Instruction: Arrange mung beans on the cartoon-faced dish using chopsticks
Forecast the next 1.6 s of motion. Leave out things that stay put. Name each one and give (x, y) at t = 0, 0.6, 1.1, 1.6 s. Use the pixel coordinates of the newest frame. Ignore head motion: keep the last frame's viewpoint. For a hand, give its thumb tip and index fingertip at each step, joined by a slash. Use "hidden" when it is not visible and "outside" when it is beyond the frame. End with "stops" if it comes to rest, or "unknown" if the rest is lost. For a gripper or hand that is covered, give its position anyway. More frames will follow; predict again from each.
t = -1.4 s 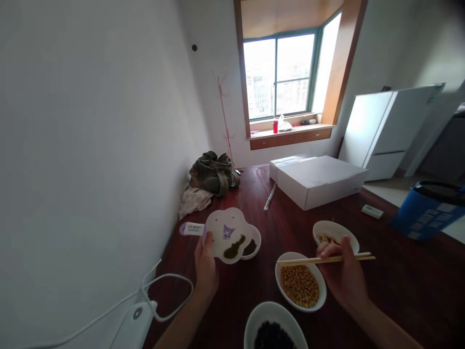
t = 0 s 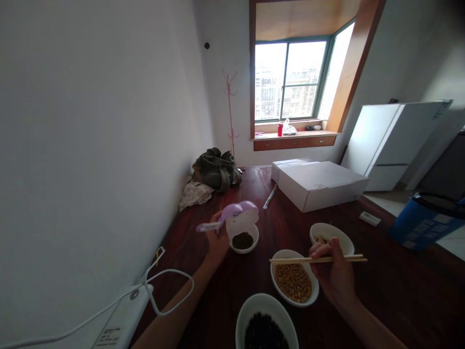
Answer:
purple and white cartoon dish: (240, 217) (218, 213) (222, 213) (223, 213)
pair of wooden chopsticks: (318, 260) (328, 259) (302, 266) (298, 269)
left hand: (229, 217)/(226, 213) (205, 207)/(203, 208) (207, 209)/(206, 212) (211, 220)/(193, 209)
right hand: (331, 238)/(316, 259) (349, 240)/(322, 253) (299, 271)/(282, 257) (292, 292)/(276, 263)

